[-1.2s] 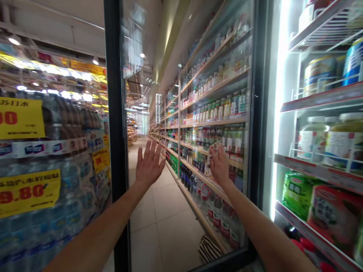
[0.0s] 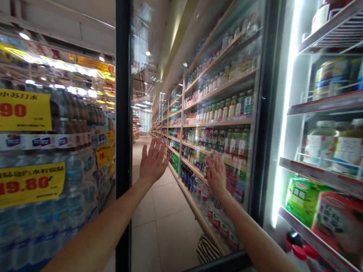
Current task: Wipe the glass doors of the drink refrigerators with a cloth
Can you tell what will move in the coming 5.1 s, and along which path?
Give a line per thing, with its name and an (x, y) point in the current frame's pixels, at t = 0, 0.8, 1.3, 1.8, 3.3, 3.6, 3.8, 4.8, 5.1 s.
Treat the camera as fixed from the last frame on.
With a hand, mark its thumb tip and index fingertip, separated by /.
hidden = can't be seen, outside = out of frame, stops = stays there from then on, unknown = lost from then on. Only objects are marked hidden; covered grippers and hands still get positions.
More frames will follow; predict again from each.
small pale patterned cloth: (213, 162) (188, 172) (188, 173) (189, 168) (179, 162) (215, 150) (185, 158) (193, 165) (201, 166)
right hand: (209, 169)/(205, 158) (187, 179)/(181, 170) (189, 181)/(182, 173) (188, 175)/(181, 167) (179, 169)/(173, 159) (207, 153)/(208, 142) (181, 164)/(177, 155) (191, 171)/(185, 163) (197, 172)/(193, 162)

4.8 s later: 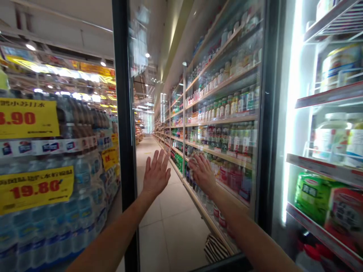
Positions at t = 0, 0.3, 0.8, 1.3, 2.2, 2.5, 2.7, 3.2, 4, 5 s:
small pale patterned cloth: (197, 163) (205, 164) (201, 160) (187, 166) (187, 146) (189, 134) (180, 151) (206, 142) (229, 158) (209, 175)
left hand: (168, 167)/(169, 153) (168, 167)/(169, 153) (168, 167)/(169, 153) (168, 167)/(169, 153) (169, 168)/(168, 154) (169, 168)/(168, 154) (169, 168)/(168, 154) (169, 169)/(168, 154) (193, 175)/(198, 162) (193, 175)/(198, 162)
right hand: (195, 170)/(188, 162) (201, 171)/(197, 161) (199, 166)/(194, 157) (187, 172)/(179, 167) (185, 155)/(178, 147) (186, 143)/(181, 134) (178, 159)/(171, 150) (202, 149)/(197, 139) (225, 161)/(224, 150) (207, 182)/(204, 171)

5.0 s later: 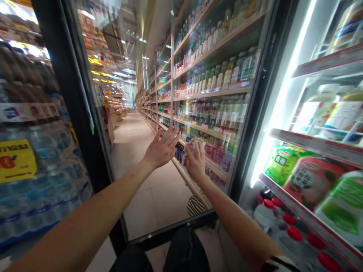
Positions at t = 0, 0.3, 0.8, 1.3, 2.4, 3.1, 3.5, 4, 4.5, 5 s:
small pale patterned cloth: (193, 150) (205, 145) (189, 151) (171, 163) (213, 147) (197, 151) (201, 131) (180, 122) (148, 125) (114, 142)
left hand: (175, 149)/(181, 136) (164, 156)/(171, 143) (149, 161)/(155, 149) stops
right hand: (190, 156)/(187, 145) (200, 148)/(201, 135) (182, 158)/(180, 146) (170, 169)/(163, 161) (208, 149)/(210, 137) (196, 156)/(189, 147) (198, 137)/(195, 125) (182, 130)/(174, 122) (149, 135)/(138, 128) (118, 155)/(104, 150)

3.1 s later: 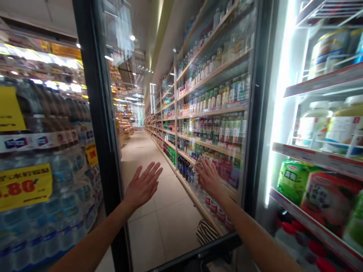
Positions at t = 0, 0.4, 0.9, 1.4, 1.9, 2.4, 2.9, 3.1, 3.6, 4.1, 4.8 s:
small pale patterned cloth: (204, 168) (206, 148) (186, 141) (158, 146) (128, 164) (131, 177) (136, 203) (148, 164) (171, 145) (177, 153) (212, 150)
right hand: (203, 174)/(196, 165) (204, 154)/(199, 143) (188, 149)/(180, 142) (158, 155)/(148, 150) (131, 176)/(119, 172) (134, 188)/(122, 183) (140, 215)/(129, 213) (148, 178)/(137, 172) (167, 156)/(161, 147) (174, 163)/(167, 154) (207, 156)/(202, 146)

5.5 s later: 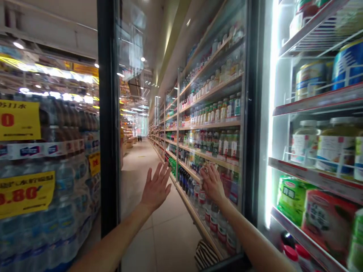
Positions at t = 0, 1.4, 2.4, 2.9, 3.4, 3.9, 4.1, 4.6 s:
small pale patterned cloth: (208, 174) (200, 140) (189, 135) (159, 114) (159, 117) (160, 117) (191, 135) (186, 121)
left hand: (171, 183)/(172, 168) (174, 154)/(174, 140) (192, 146)/(195, 135) (173, 123)/(170, 110) (170, 126)/(171, 111) (167, 126)/(170, 112) (190, 146)/(198, 137) (188, 132)/(194, 122)
right hand: (209, 179)/(203, 169) (200, 147)/(192, 139) (204, 137)/(209, 125) (202, 139)/(206, 127) (200, 139)/(204, 128) (200, 139)/(204, 129) (202, 140)/(206, 128) (204, 140)/(211, 127)

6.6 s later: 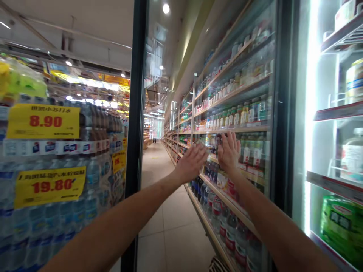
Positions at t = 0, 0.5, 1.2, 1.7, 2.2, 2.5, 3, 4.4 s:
small pale patterned cloth: (199, 153) (191, 161) (187, 158) (186, 173) (179, 158) (182, 172) (183, 188) (197, 189)
left hand: (200, 164)/(208, 152) (188, 168)/(200, 158) (186, 169)/(195, 159) (181, 179)/(193, 171) (180, 170)/(189, 160) (181, 180)/(191, 170) (176, 197)/(188, 191) (195, 201)/(206, 194)
right hand: (219, 147)/(221, 135) (220, 147)/(222, 134) (211, 152)/(214, 139) (207, 154)/(209, 141) (207, 154)/(209, 141) (207, 154)/(209, 141) (207, 154)/(209, 141) (210, 157)/(210, 143)

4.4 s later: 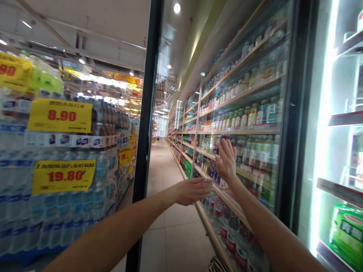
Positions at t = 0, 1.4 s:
small pale patterned cloth: (203, 187) (173, 153)
left hand: (200, 198)/(212, 192) (174, 168)/(183, 157)

